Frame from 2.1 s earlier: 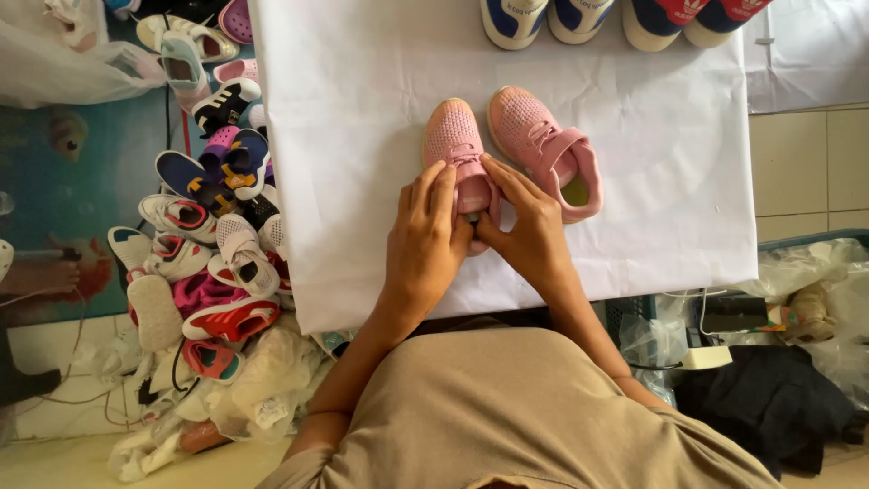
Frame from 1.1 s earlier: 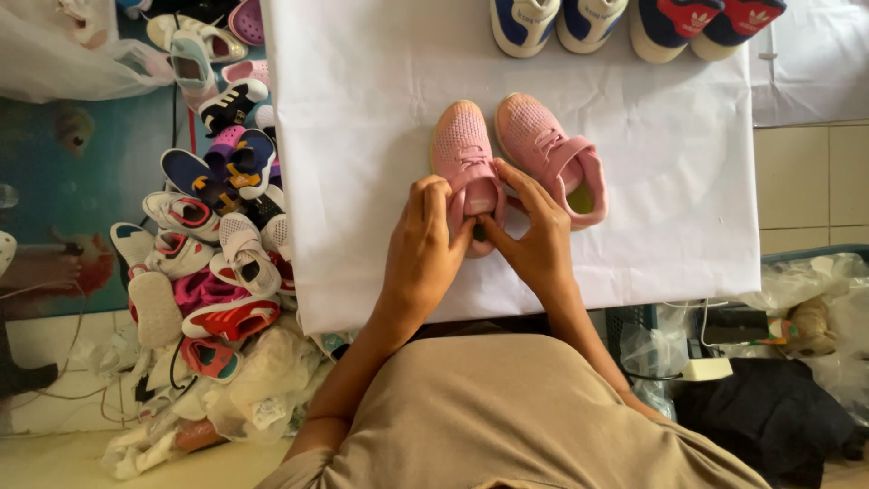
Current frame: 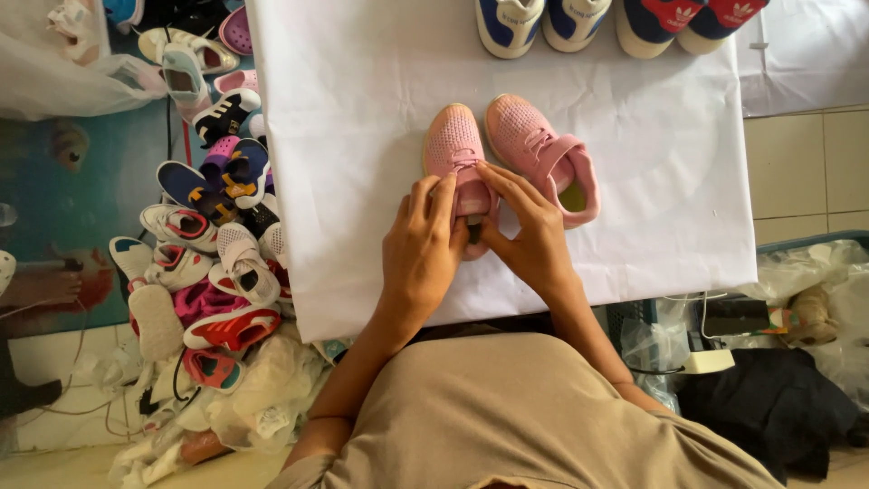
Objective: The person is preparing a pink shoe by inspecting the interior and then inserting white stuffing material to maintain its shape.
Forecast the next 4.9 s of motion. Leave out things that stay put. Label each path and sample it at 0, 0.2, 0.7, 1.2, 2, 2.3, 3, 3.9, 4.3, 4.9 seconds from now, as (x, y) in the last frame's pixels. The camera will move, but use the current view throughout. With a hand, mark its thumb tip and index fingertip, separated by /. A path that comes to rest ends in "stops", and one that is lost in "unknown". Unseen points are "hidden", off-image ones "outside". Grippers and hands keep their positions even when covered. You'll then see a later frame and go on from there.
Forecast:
left hand: (459, 221)/(450, 179) (465, 221)/(451, 177) (465, 223)/(449, 177) (455, 218)/(450, 184) (456, 217)/(444, 176) (462, 231)/(434, 194) (466, 206)/(455, 220) (480, 211)/(473, 225) (475, 236)/(465, 245) (451, 223)/(426, 203)
right hand: (485, 217)/(479, 169) (490, 198)/(479, 165) (481, 189)/(478, 166) (492, 184)/(478, 181) (469, 217)/(480, 167) (474, 209)/(484, 172) (479, 213)/(484, 172) (483, 201)/(483, 179) (484, 203)/(484, 182) (476, 217)/(477, 181)

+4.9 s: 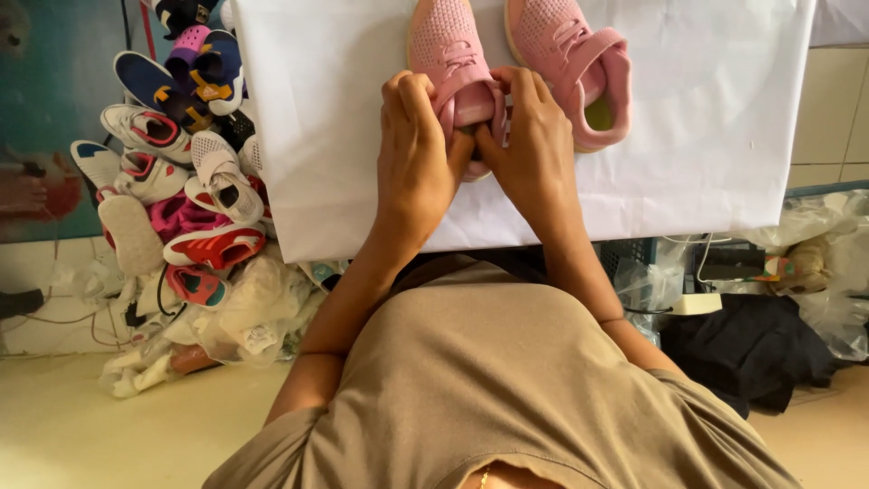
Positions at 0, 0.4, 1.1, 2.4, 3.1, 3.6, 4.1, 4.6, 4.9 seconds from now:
left hand: (460, 131)/(433, 103) (464, 133)/(439, 81) (461, 107)/(455, 102) (458, 106)/(438, 111) (460, 109)/(431, 124) (463, 106)/(438, 142) (463, 106)/(438, 140) (465, 113)/(440, 140) (467, 115)/(439, 140)
right hand: (489, 126)/(495, 80) (500, 126)/(519, 95) (509, 109)/(518, 90) (502, 89)/(502, 74) (512, 90)/(506, 66) (505, 88)/(511, 36) (501, 82)/(490, 47) (511, 83)/(479, 27) (505, 79)/(492, 21)

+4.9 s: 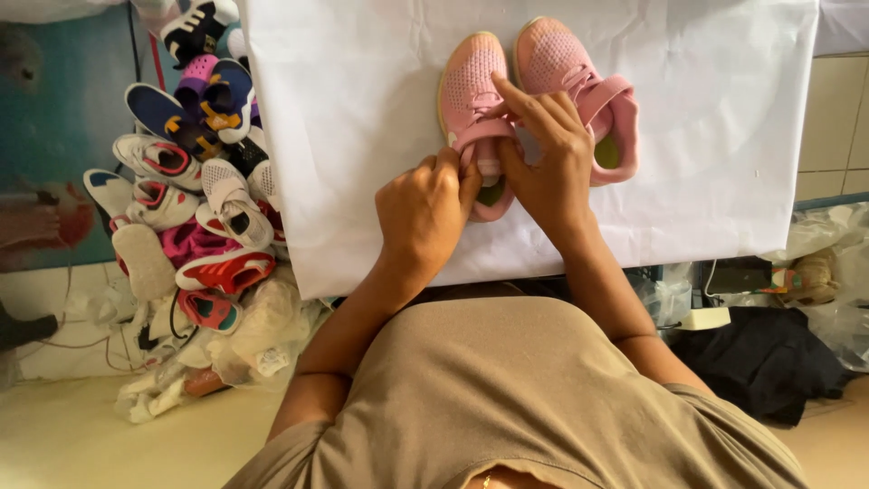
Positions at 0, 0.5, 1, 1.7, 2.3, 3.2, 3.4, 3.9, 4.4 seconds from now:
right hand: (512, 127)/(499, 78) (506, 148)/(518, 89) (507, 162)/(521, 116) (499, 170)/(519, 117) (502, 168)/(518, 118) stops

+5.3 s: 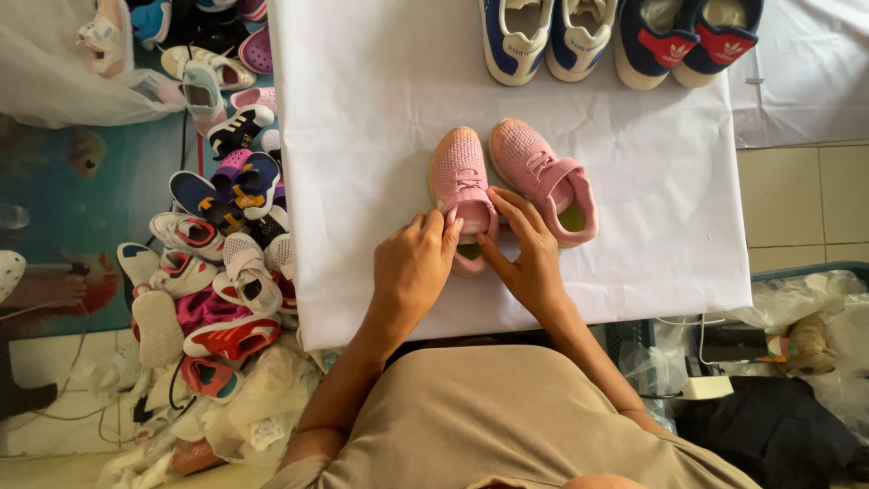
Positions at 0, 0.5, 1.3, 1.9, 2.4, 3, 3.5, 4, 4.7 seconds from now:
left hand: (461, 222)/(438, 236) (461, 224)/(436, 228) (461, 222)/(436, 228) (460, 225)/(429, 231) (463, 225)/(439, 223) (459, 230)/(428, 231) (463, 228)/(435, 231) (460, 234)/(431, 254) (460, 235)/(435, 257)

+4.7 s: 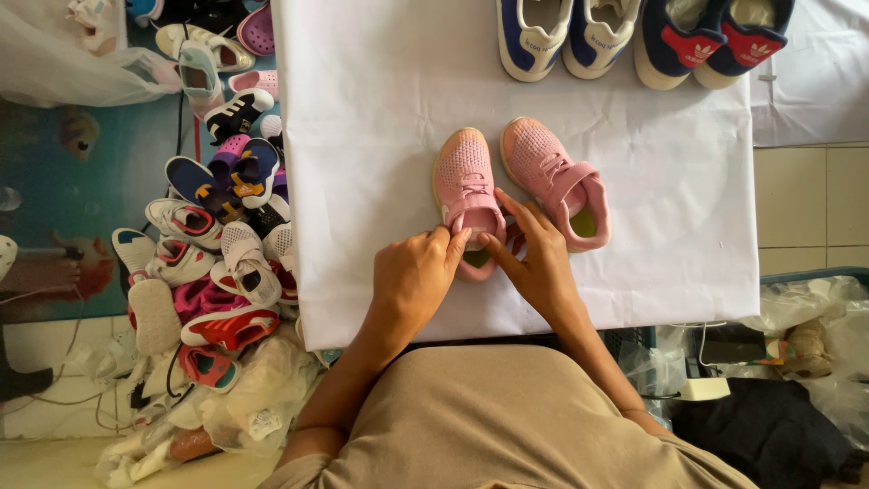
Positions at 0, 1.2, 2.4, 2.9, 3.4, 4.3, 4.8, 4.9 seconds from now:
left hand: (467, 236)/(440, 257) (465, 231)/(435, 229) (464, 230)/(435, 227) (465, 230)/(435, 235) (463, 233)/(431, 247) (464, 227)/(440, 237) (462, 229)/(435, 234) (462, 228)/(435, 241)

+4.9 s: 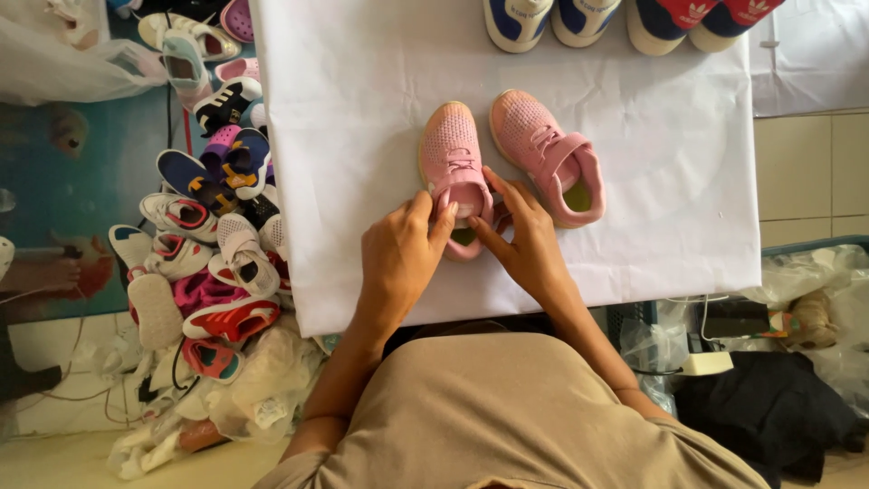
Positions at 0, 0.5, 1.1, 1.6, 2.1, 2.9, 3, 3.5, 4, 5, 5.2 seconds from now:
left hand: (455, 208)/(428, 223) (449, 209)/(414, 222) (457, 213)/(428, 229) (460, 206)/(434, 223) (461, 210)/(434, 218) (464, 217)/(447, 196) (469, 228)/(444, 194) (454, 226)/(442, 197) (467, 245)/(460, 221) (457, 223)/(461, 220) (462, 222)/(457, 222)
right hand: (473, 220)/(488, 170) (472, 221)/(488, 172) (472, 221)/(489, 171) (475, 216)/(488, 170) (487, 207)/(490, 174) (477, 202)/(480, 178) (476, 199)/(479, 178) (471, 224)/(480, 181) (476, 204)/(479, 175) (483, 211)/(479, 213) (482, 215)/(482, 213)

